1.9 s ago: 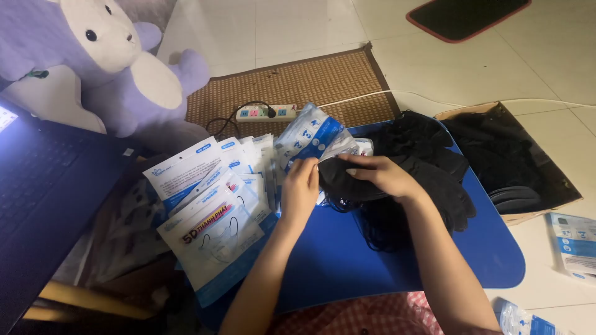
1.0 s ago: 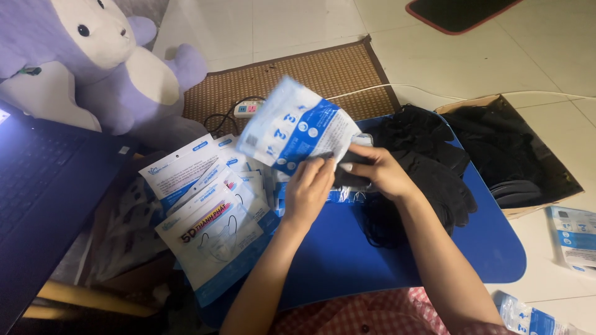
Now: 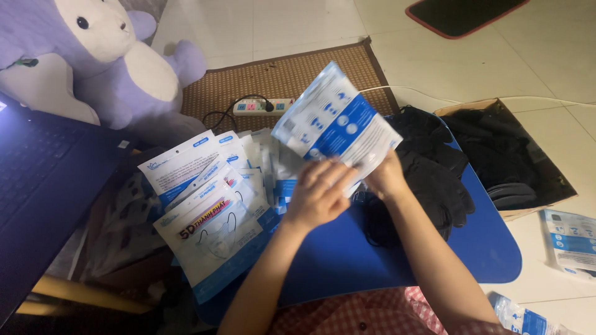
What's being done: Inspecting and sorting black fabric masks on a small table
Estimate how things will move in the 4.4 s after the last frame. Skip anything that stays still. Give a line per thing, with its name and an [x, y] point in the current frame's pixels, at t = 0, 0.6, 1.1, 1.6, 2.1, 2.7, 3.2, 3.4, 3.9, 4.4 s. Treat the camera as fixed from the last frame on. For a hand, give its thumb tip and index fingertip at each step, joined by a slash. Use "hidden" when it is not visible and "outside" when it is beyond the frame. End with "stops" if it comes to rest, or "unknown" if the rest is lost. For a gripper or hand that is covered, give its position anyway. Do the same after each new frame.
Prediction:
blue and white mask pouch: [337, 127] [316, 126] [305, 158] [290, 154] [296, 153] stops
stack of black masks: hidden hidden hidden hidden hidden [415, 153] [367, 167] [344, 154] [348, 162] [320, 156]
left hand: [346, 185]/[357, 171] [294, 150]/[280, 131] [274, 157]/[256, 140] [312, 168]/[317, 151] [308, 166]/[312, 153] [308, 167]/[313, 154] [352, 190]/[346, 173] [330, 175]/[334, 169] [324, 177]/[338, 167] [311, 165]/[297, 171]
right hand: [344, 162]/[341, 158] [388, 141]/[379, 120] [427, 126]/[424, 117] [406, 167]/[418, 150] [414, 154]/[418, 147] [435, 126]/[438, 126] [388, 141]/[386, 143] [384, 143]/[380, 137] [357, 175]/[360, 166] [391, 134]/[381, 130]

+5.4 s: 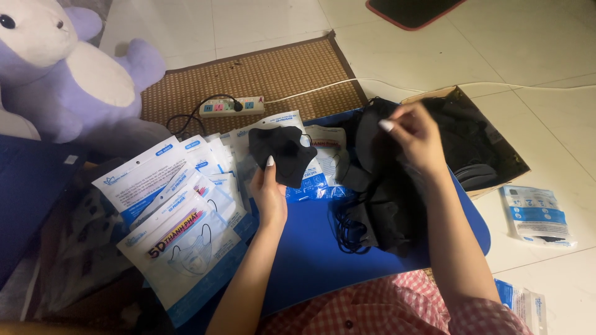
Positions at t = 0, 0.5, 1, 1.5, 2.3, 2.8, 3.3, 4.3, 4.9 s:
stack of black masks: [283, 154] [294, 157] [301, 152] [299, 157] [283, 155] stops
black fabric mask: [376, 140] [370, 126] [365, 128] [307, 153] hidden hidden hidden hidden hidden
left hand: [271, 157]/[275, 148] [284, 168]/[288, 164] [291, 168]/[298, 159] [288, 160]/[298, 153] [270, 154]/[276, 149] [269, 157]/[276, 150] stops
right hand: [384, 127]/[392, 115] [391, 117]/[413, 87] [395, 120]/[406, 116] [324, 176]/[308, 183] [362, 168]/[363, 153] [368, 163]/[369, 151] [366, 163]/[364, 150] [365, 160]/[363, 146] [366, 160]/[369, 152]

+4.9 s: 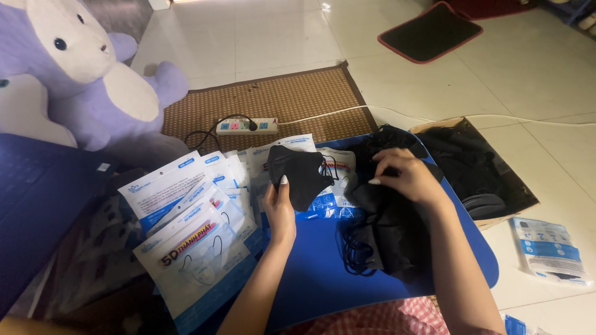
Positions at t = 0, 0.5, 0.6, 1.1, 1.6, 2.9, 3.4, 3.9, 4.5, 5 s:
stack of black masks: [298, 174] [300, 174] [303, 174] [310, 178] [306, 173] [284, 171] [286, 171] [295, 173] [304, 176] [305, 180]
black fabric mask: [371, 191] [375, 174] [373, 172] [345, 167] [316, 172] hidden hidden hidden hidden hidden
black fabric mask: hidden hidden hidden hidden hidden [367, 195] [370, 198] [377, 174] [367, 182] [330, 182]
left hand: [282, 177]/[287, 168] [285, 178]/[291, 172] [289, 179]/[294, 177] [303, 181]/[307, 177] [307, 173]/[309, 171] [279, 175]/[281, 168] [287, 176]/[285, 166] [294, 182]/[298, 176] [303, 182]/[307, 182] [306, 178]/[317, 183]
right hand: [374, 182]/[378, 175] [405, 144]/[410, 144] [398, 146]/[402, 146] [365, 168]/[367, 162] [336, 194]/[331, 192] [352, 187]/[351, 172] [363, 198]/[360, 187] [385, 150]/[388, 146] [375, 160]/[376, 155] [356, 178]/[345, 175]

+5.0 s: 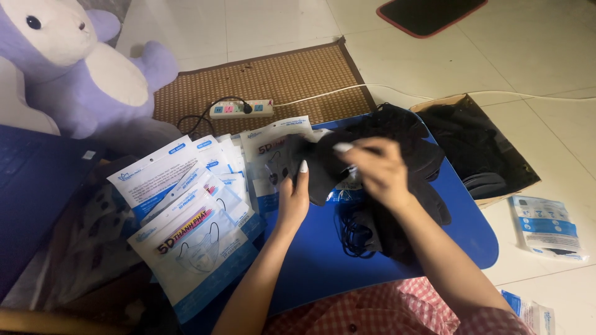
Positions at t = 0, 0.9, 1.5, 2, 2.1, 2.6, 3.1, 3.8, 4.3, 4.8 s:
stack of black masks: [302, 164] [297, 159] [290, 144] [300, 144] [301, 145] stops
black fabric mask: hidden hidden [401, 211] [395, 194] [396, 181] [378, 179] [374, 175] hidden hidden hidden
black fabric mask: hidden hidden hidden hidden hidden hidden hidden [383, 161] [379, 159] [392, 104]
left hand: [303, 162]/[314, 166] [286, 162]/[298, 166] [282, 142]/[287, 144] [296, 131]/[289, 140] [295, 134]/[289, 141] [297, 138]/[291, 144] [294, 141]/[288, 147] [295, 137]/[289, 143] stops
right hand: [355, 160]/[344, 158] [380, 142]/[384, 129] [395, 224]/[410, 195] [412, 184]/[417, 178] [411, 169]/[417, 154] [405, 160]/[403, 151] [407, 155]/[401, 140] [372, 164]/[379, 146] [377, 165]/[385, 152] [400, 128]/[404, 114]

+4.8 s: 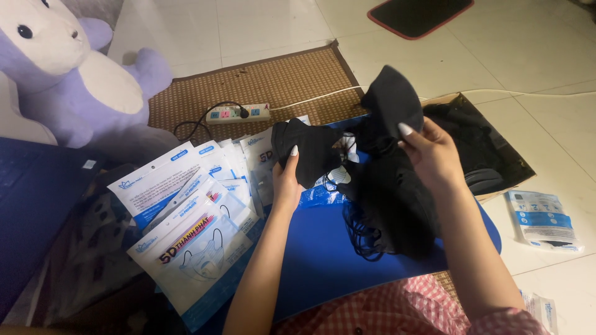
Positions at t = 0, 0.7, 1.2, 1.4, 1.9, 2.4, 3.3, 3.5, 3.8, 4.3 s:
stack of black masks: [305, 151] [306, 147] [309, 149] [311, 150] [301, 145] [306, 153] [291, 147] [291, 147] [293, 146] [284, 143]
black fabric mask: [393, 104] [322, 150] [319, 157] [317, 167] [337, 177] [313, 147] hidden hidden hidden hidden
black fabric mask: hidden hidden hidden hidden hidden hidden [364, 180] [364, 181] [357, 154] [322, 147]
left hand: [299, 139]/[292, 146] [296, 137]/[300, 145] [291, 146]/[305, 144] [297, 145]/[294, 151] [295, 150]/[310, 157] [305, 157]/[307, 147] [285, 149]/[288, 148] [287, 150]/[289, 149] [285, 153]/[286, 147] [288, 155]/[288, 149]
right hand: [402, 128]/[405, 114] [319, 178]/[298, 176] [320, 184]/[299, 190] [324, 179]/[303, 172] [332, 151]/[351, 156] [308, 156]/[311, 115] [365, 185]/[365, 160] [364, 176]/[367, 166] [376, 139]/[379, 121] [347, 139]/[343, 128]

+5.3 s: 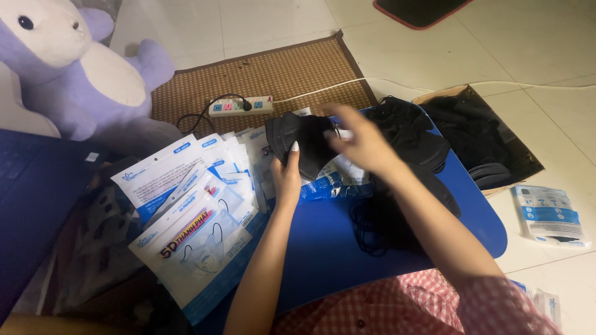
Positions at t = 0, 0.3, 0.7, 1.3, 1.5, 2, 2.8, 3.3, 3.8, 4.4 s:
black fabric mask: hidden [403, 206] [402, 203] [402, 166] [394, 129] [374, 160] [390, 114] [357, 154] [309, 146] [312, 142]
right hand: [326, 136]/[323, 108] [390, 187]/[391, 163] [404, 212]/[409, 178] [434, 137]/[434, 143] [446, 135]/[443, 146] [403, 171]/[412, 168] [402, 138]/[404, 126] [367, 139]/[366, 117] [300, 121]/[297, 107] [306, 147]/[303, 132]

